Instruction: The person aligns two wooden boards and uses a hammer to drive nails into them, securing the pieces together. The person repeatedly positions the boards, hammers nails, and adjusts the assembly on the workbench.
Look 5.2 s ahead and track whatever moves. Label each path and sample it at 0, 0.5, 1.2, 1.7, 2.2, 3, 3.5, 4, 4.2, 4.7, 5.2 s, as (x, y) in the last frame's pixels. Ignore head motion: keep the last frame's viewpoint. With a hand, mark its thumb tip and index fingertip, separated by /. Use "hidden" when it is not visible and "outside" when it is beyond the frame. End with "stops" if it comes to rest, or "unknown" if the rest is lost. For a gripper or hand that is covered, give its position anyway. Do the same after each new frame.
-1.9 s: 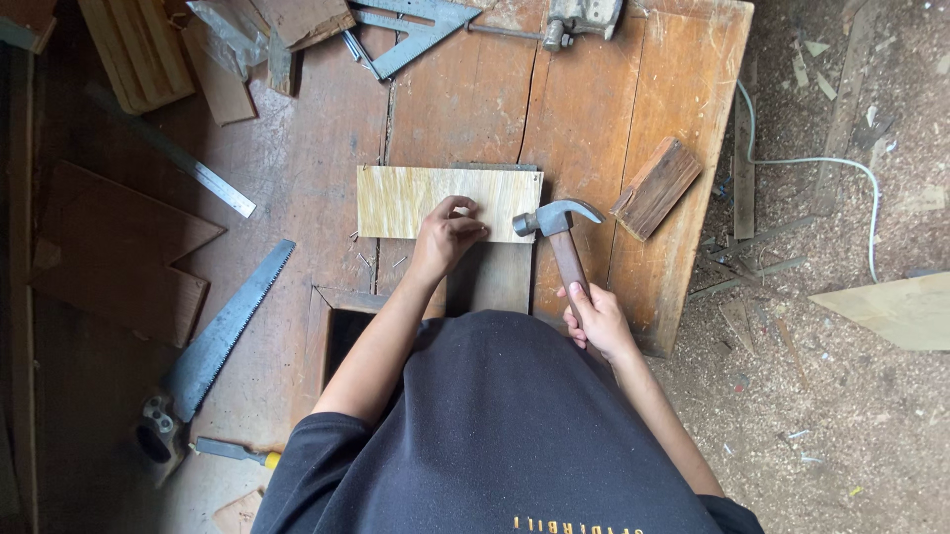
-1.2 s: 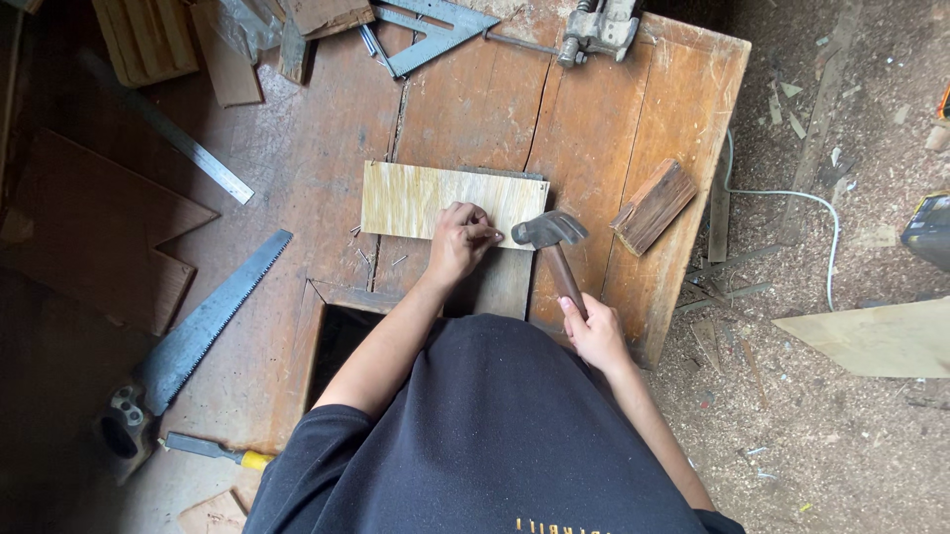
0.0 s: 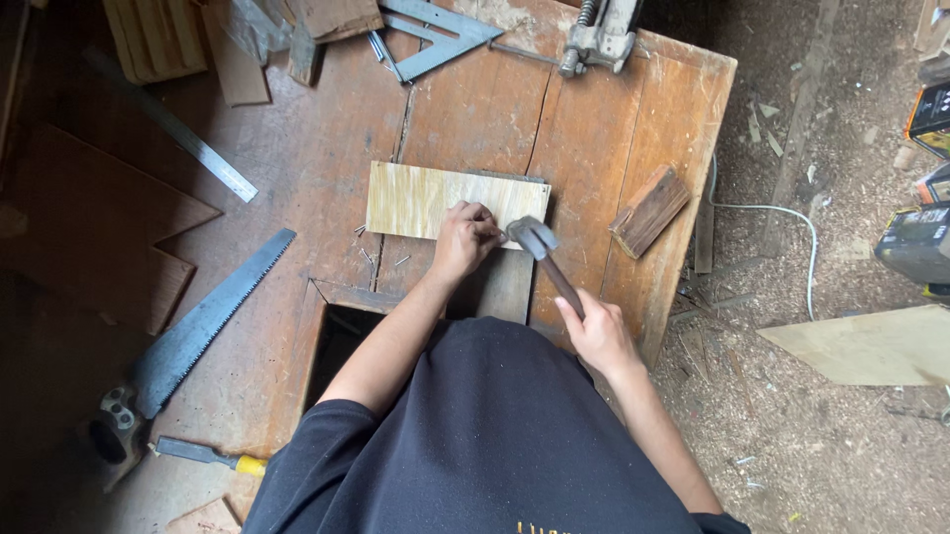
claw hammer with wooden handle: (548, 264) (532, 270) (519, 271) (548, 301) (515, 275) (516, 255) (518, 278) (525, 284) (517, 283) (510, 281) (500, 278)
left hand: (500, 239)/(495, 231) (465, 225)/(479, 197) (463, 224)/(480, 200) (462, 221)/(480, 198) (463, 219)/(480, 193) (453, 213)/(482, 189) (440, 236)/(484, 169) (438, 228)/(477, 164) (419, 190)/(405, 157) (366, 195)/(357, 184) (387, 237)/(382, 229)
right hand: (562, 302)/(566, 298) (536, 308)/(543, 311) (511, 305)/(521, 311) (523, 331)/(545, 312) (506, 312)/(513, 317) (510, 292)/(517, 293) (511, 319)/(515, 326) (520, 326)/(520, 332) (515, 325)/(516, 331) (510, 321)/(516, 321) (502, 320)/(505, 330)

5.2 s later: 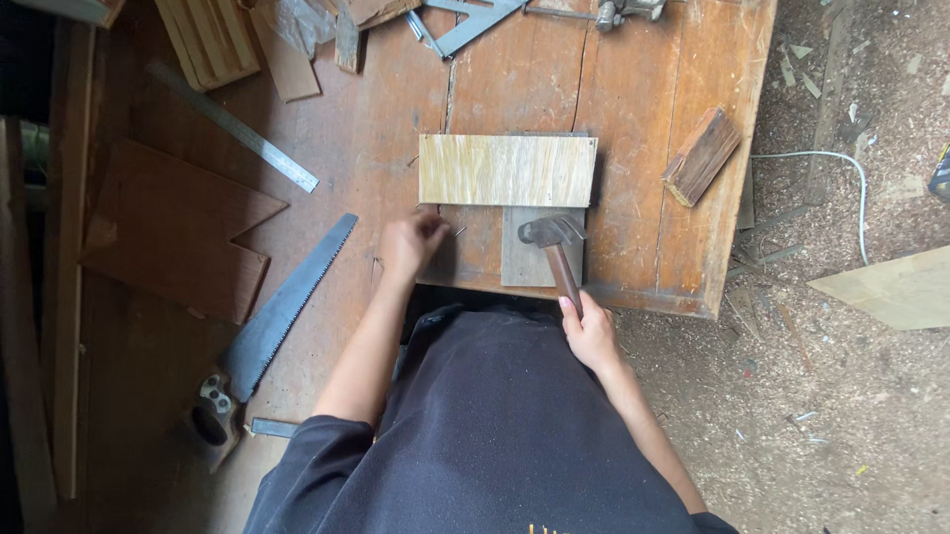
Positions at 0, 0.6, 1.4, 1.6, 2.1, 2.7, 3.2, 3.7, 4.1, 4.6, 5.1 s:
claw hammer with wooden handle: (558, 257) (559, 260) (564, 259) (578, 258) (600, 245) (591, 230) (598, 225) (605, 223) (588, 226) stops
pale plywood board: (506, 169) (506, 169) (506, 169) (506, 169) (497, 176) (496, 179) (493, 179) stops
small metal nail: hidden (411, 208) (415, 206) hidden hidden hidden hidden hidden hidden hidden (539, 155)
left hand: (443, 225)/(437, 217) (408, 219)/(405, 215) (428, 226)/(421, 225) (482, 211)/(474, 207) (519, 180)/(518, 181) (504, 168)/(511, 170) (491, 154)/(494, 145) (485, 136)/(490, 124) (502, 148)/(507, 139) (524, 171)/(521, 179) (534, 169)/(517, 179)
right hand: (564, 298)/(567, 308) (566, 300)/(565, 303) (574, 300)/(573, 306) (583, 300)/(582, 304) (600, 290)/(599, 296) (596, 274)/(596, 281) (603, 267)/(603, 277) (607, 267)/(604, 275) (593, 269)/(595, 278) stops

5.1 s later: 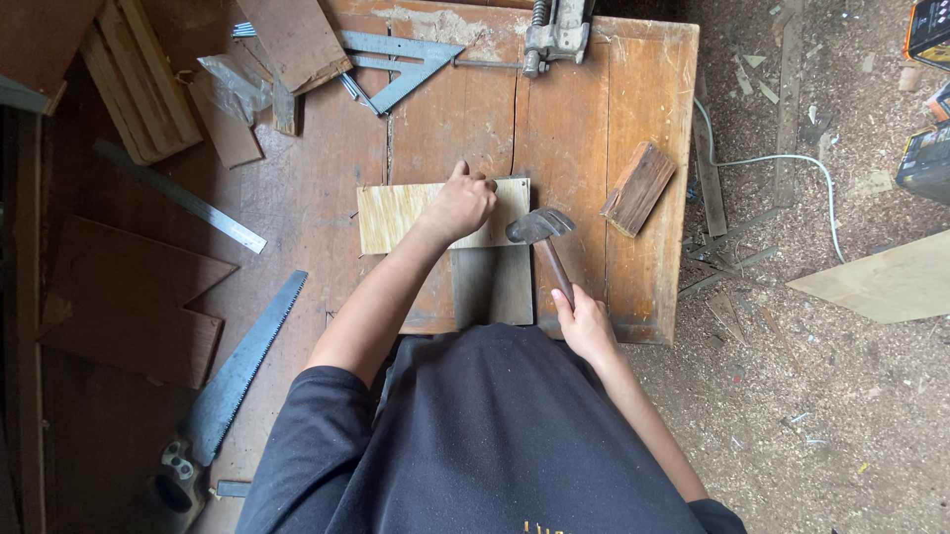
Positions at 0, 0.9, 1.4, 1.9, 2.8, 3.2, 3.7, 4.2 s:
claw hammer with wooden handle: (548, 254) (545, 253) (543, 254) (538, 237) (523, 237) (539, 239) (551, 236) (549, 243)
small metal nail: (494, 185) (494, 220) (488, 211) (489, 211) (490, 212) hidden hidden hidden
left hand: (491, 200)/(477, 210) (490, 220)/(490, 216) (488, 213)/(483, 208) (489, 214)/(484, 210) (488, 216)/(487, 212) (477, 251)/(475, 181) (444, 260)/(466, 179) (443, 259)/(467, 180)
right hand: (556, 292)/(562, 299) (555, 293)/(559, 301) (555, 294)/(560, 297) (551, 277)/(556, 278) (536, 277)/(544, 273) (549, 280)/(554, 278) (553, 280)/(559, 271) (556, 280)/(563, 273)

